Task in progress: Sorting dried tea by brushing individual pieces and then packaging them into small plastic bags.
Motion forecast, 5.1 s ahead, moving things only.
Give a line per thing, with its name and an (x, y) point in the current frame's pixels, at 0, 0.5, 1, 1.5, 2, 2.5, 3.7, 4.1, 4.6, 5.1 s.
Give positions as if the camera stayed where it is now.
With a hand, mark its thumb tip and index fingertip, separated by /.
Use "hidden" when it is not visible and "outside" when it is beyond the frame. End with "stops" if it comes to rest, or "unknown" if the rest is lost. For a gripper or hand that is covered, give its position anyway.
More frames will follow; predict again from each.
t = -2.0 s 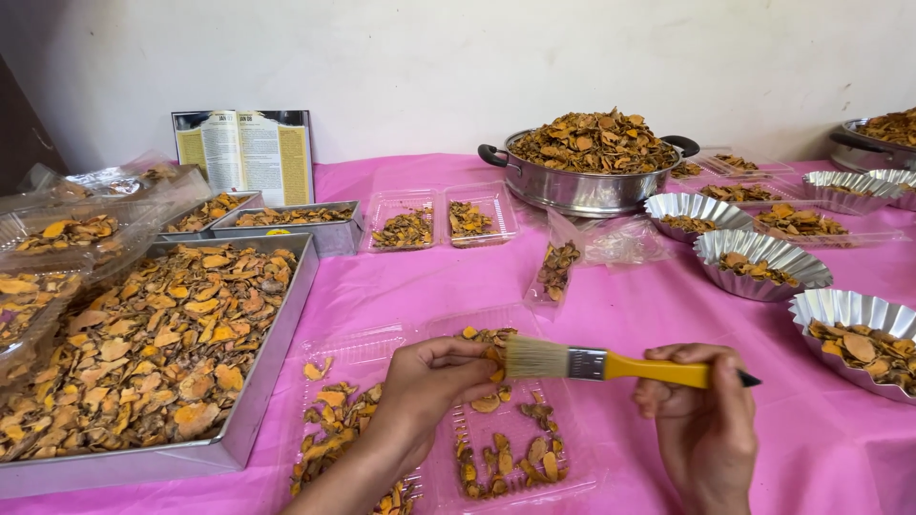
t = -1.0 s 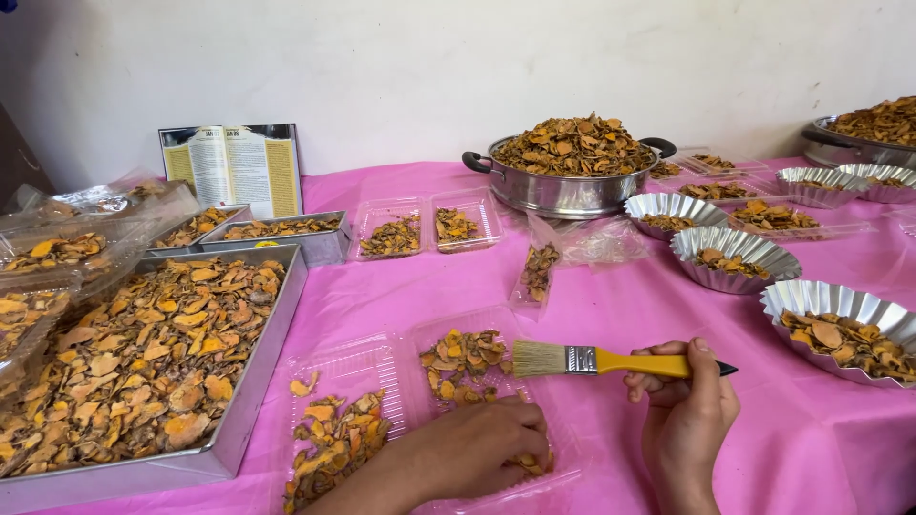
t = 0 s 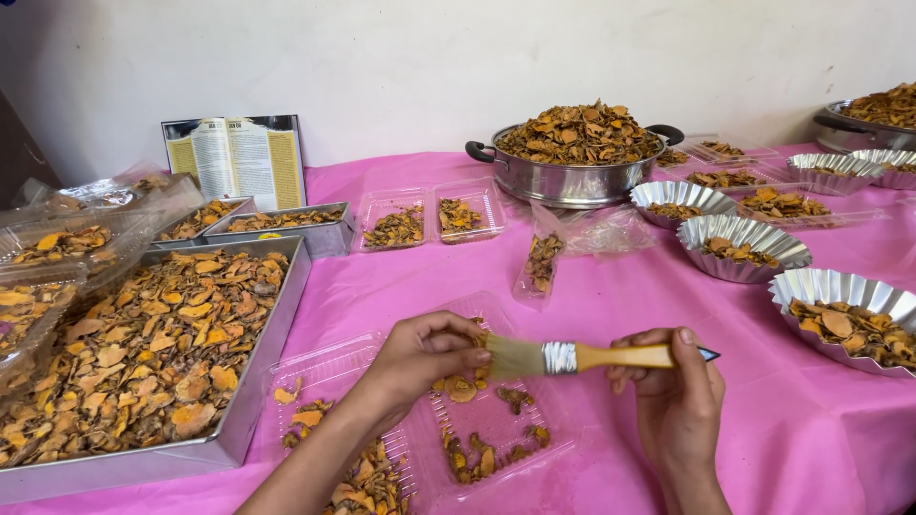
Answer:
yellow-handled paintbrush: (593, 356) (589, 357) (605, 367) (601, 370) (603, 371) (601, 374) (594, 365) (607, 359) (614, 358) (603, 352)
dark brown dried tea slice: (512, 398) (512, 398) (512, 398) (512, 398) (512, 398) (512, 398) (512, 398) (512, 398) (506, 373) (499, 349)
left hand: (483, 362)/(482, 339) (482, 351)/(481, 330) (448, 332)/(451, 345) (465, 509)/(515, 475) (466, 485)/(501, 482) (465, 487)/(492, 500) (470, 348)/(474, 330) (452, 339)/(468, 333) (501, 421)/(521, 417) (496, 360)/(494, 347)
right hand: (678, 335)/(637, 342) (673, 336)/(634, 344) (685, 335)/(645, 351) (680, 336)/(641, 351) (683, 337)/(644, 354) (678, 337)/(643, 355) (673, 333)/(634, 347) (690, 334)/(653, 347) (698, 337)/(662, 347) (691, 334)/(649, 341)

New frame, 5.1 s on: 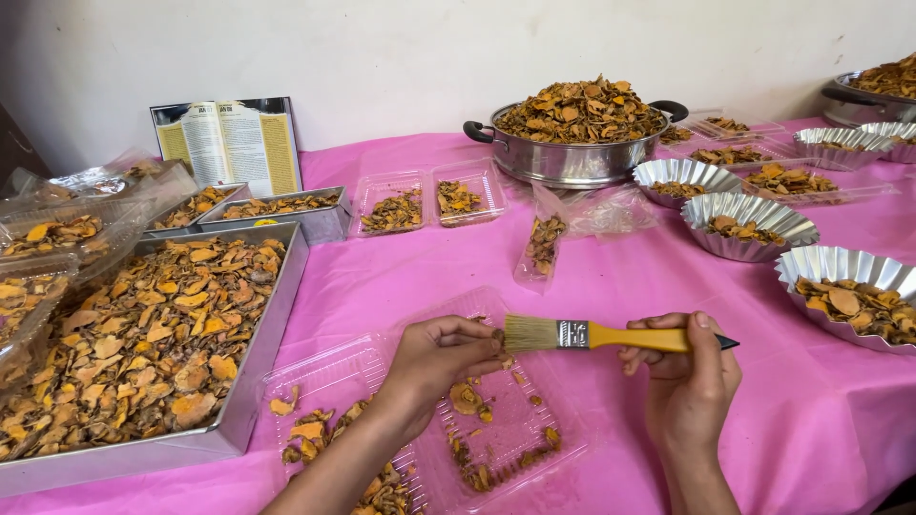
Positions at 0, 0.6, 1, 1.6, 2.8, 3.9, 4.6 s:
yellow-handled paintbrush: (605, 336) (608, 331) (620, 345) (625, 347) (615, 346) (607, 327) (614, 352)
dark brown dried tea slice: (499, 339) (519, 303) (512, 294) (518, 302) hidden hidden hidden
round dried tea slice: (465, 399) (465, 399) (465, 399) (465, 399) hidden (509, 339) (498, 363)
left hand: (496, 346)/(494, 334) (506, 314)/(507, 301) (493, 305)/(501, 286) (506, 303)/(512, 286) (487, 364)/(500, 361) (508, 345)/(508, 337) (485, 306)/(488, 295)
right hand: (697, 317)/(653, 325) (707, 332)/(662, 329) (726, 325)/(673, 332) (722, 318)/(674, 327) (709, 324)/(666, 333) (700, 318)/(665, 320) (696, 318)/(666, 332)

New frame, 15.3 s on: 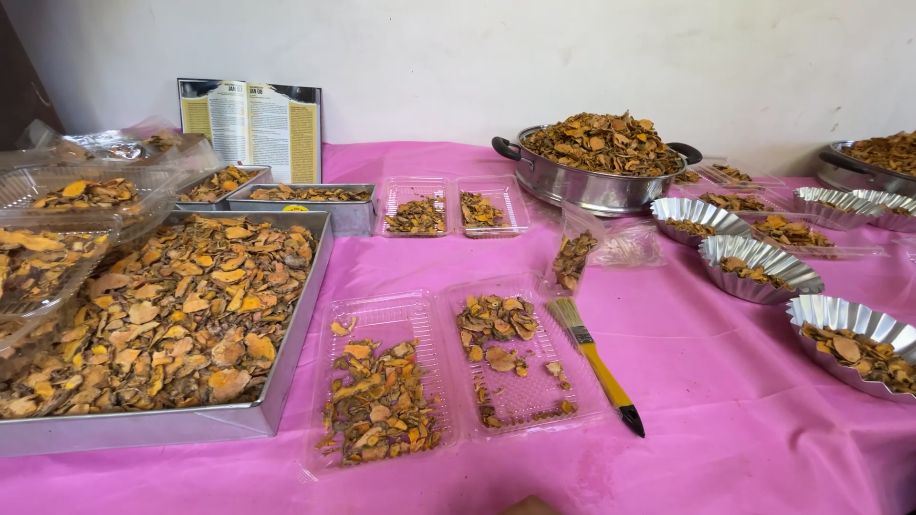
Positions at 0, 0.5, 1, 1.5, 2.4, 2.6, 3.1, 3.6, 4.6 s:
small clear plastic bag: hidden hidden hidden (445, 378) (484, 313) (487, 313) (495, 314) (505, 314) (500, 304)
handful of dried tea slices: (497, 319) (497, 319) (462, 321) (472, 326) (526, 295) (528, 288) (526, 280) stops
right hand: (621, 453)/(617, 472) (545, 367)/(547, 366) (457, 343)/(463, 310) (465, 347)/(482, 319) (529, 258)/(504, 280) (538, 257)/(504, 269) (527, 252)/(517, 266) (530, 258)/(528, 267) (517, 255)/(509, 264)

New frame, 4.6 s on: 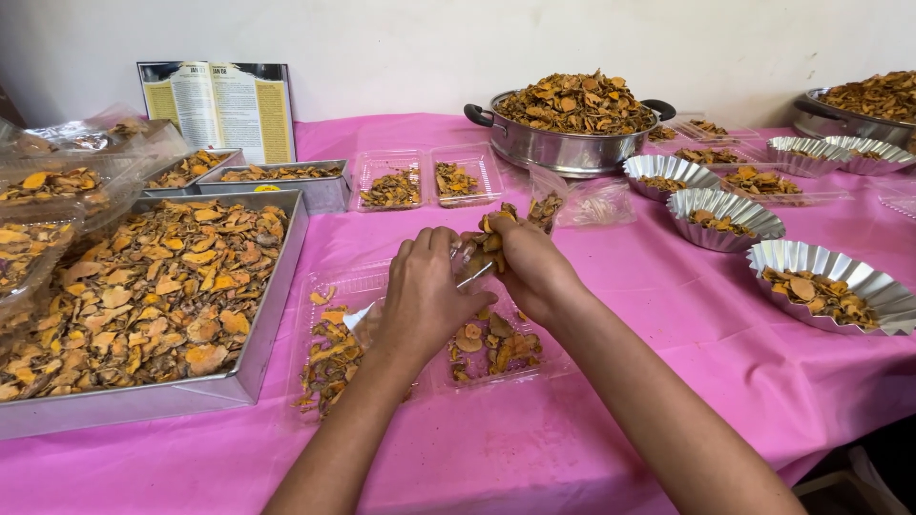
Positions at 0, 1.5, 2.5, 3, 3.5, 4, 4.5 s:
small clear plastic bag: (467, 267) (467, 272) (470, 289) (458, 273) (450, 267) (438, 274) (441, 270)
handful of dried tea slices: (491, 240) (472, 264) (475, 291) (456, 274) (447, 272) (431, 282) (436, 280)
left hand: (483, 297)/(458, 247) (489, 302)/(463, 247) (503, 311)/(473, 258) (494, 292)/(470, 237) (477, 278)/(435, 202) (442, 286)/(443, 230) (455, 294)/(430, 221)
right hand: (483, 220)/(477, 229) (471, 224)/(444, 215) (472, 239)/(451, 252) (477, 274)/(473, 259) (467, 252)/(456, 259) (504, 374)/(503, 333) (477, 370)/(467, 319)

